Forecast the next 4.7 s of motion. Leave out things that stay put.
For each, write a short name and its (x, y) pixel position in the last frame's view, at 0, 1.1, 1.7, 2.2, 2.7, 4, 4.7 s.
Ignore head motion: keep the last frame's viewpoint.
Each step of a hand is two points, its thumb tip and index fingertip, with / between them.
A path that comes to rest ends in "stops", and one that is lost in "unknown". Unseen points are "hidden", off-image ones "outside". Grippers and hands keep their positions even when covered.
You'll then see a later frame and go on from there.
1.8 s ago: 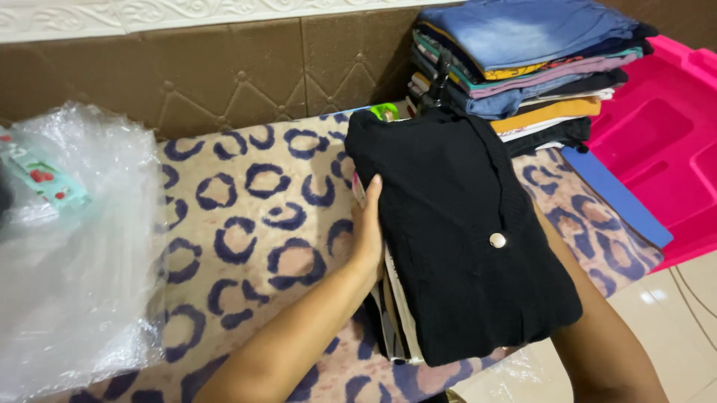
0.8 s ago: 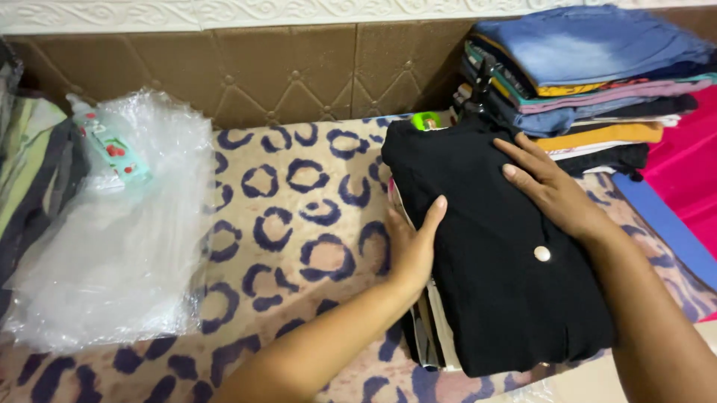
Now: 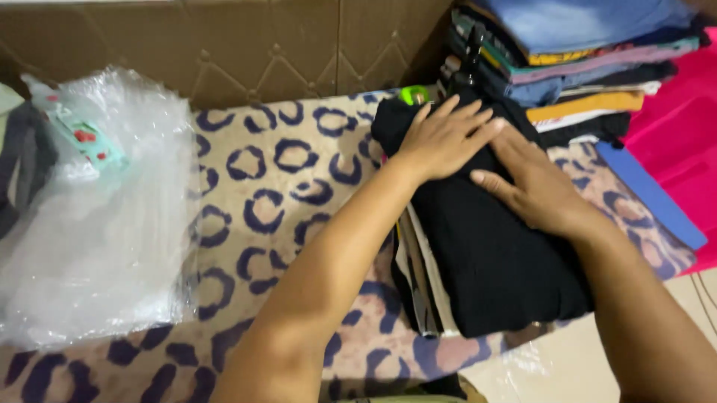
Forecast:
blue denim shorts: (583, 17) outside outside outside (609, 3) outside (261, 216)
left hand: (497, 124)/(491, 112) (494, 52)/(490, 46) outside outside outside outside (216, 231)/(202, 210)
right hand: (477, 178)/(488, 125) (514, 45)/(517, 23) outside outside outside/(664, 14) outside (328, 148)/(342, 126)

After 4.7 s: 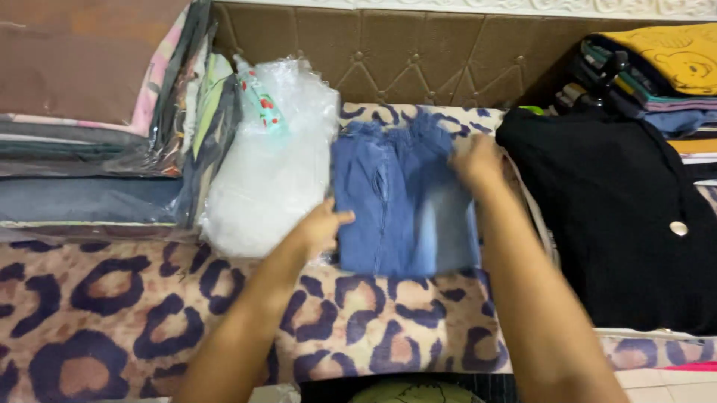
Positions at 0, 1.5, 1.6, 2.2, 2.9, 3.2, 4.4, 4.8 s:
blue denim shorts: (403, 201) (393, 184) (373, 114) (385, 203) (391, 201) (399, 198) (397, 206) (397, 206)
black spray bottle: (599, 92) (599, 92) (599, 92) (599, 92) (599, 92) (599, 92) (574, 103) (570, 47)
left hand: (358, 207)/(341, 190) (368, 222)/(367, 228) (372, 208)/(369, 190) (443, 269)/(443, 261) (426, 276)/(435, 237) (439, 276)/(447, 241) (407, 186)/(386, 158) (324, 141)/(333, 142)
right hand: (448, 160)/(465, 143) (383, 124)/(388, 100) (388, 81)/(388, 53) (419, 152)/(429, 149) (426, 148)/(429, 141) (431, 150)/(435, 139) (578, 100)/(597, 90) (614, 17)/outside

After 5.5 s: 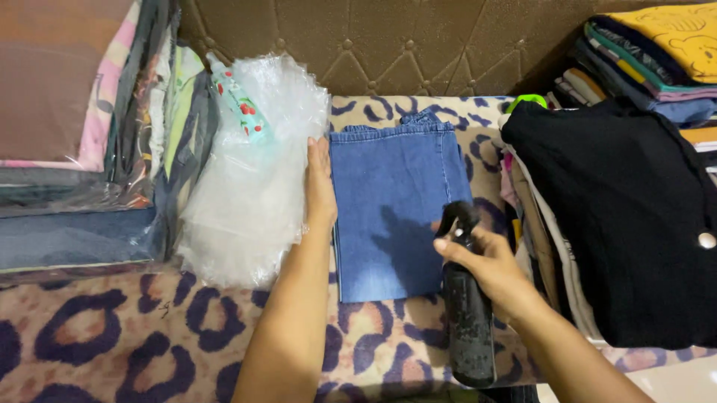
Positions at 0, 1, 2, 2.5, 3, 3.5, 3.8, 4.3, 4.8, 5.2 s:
black top with a button: (633, 224) (633, 224) (633, 224) outside outside outside outside outside outside (464, 142)
black spray bottle: (467, 308) (480, 75) (493, 82) stops
left hand: (305, 136)/(321, 135) (313, 139)/(324, 139) (564, 159)/(550, 171) (609, 251)/(550, 224) (649, 314)/(620, 307) (688, 293)/(670, 281) (671, 291)/(660, 276) (630, 226)/(600, 205) (567, 162)/(547, 146) (383, 139)/(370, 101)
right hand: (435, 247)/(446, 244) (483, 28)/(506, 14) (690, 150)/(682, 164) outside outside outside outside outside outside (508, 136)/(507, 107)

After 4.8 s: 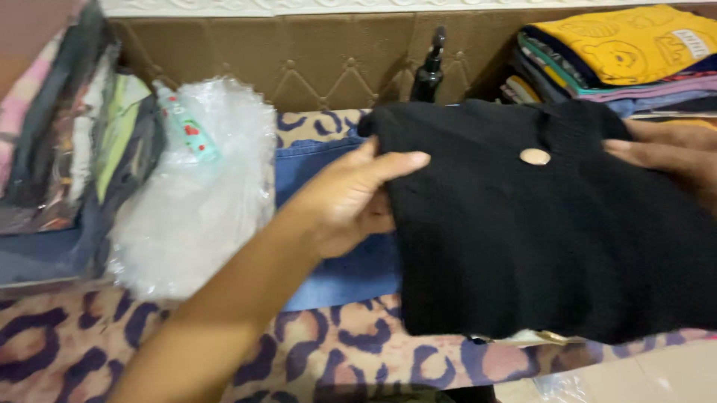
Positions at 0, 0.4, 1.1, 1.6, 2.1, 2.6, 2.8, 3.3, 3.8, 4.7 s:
black top with a button: (532, 213) (329, 150) (319, 214) (313, 214) stops
black spray bottle: (427, 78) (427, 78) (427, 78) (427, 78) (427, 78) (427, 78) (427, 78) (427, 78) (412, 101) (425, 294)
left hand: (412, 162)/(418, 148) (278, 153)/(274, 120) (285, 224)/(258, 201) (285, 247)/(260, 217) (282, 232)/(263, 204) (279, 193)/(266, 167) (290, 195)/(257, 167) (368, 285)/(328, 225) (265, 154)/(257, 153) (245, 160)/(263, 153)
right hand: (616, 154)/(591, 137) (400, 141)/(407, 114) (394, 222)/(399, 206) (385, 230)/(395, 208) (400, 198)/(395, 175) (363, 153)/(379, 134) (363, 150)/(379, 131) (365, 152)/(380, 137) (413, 82)/(460, 44) (397, 241)/(387, 226)

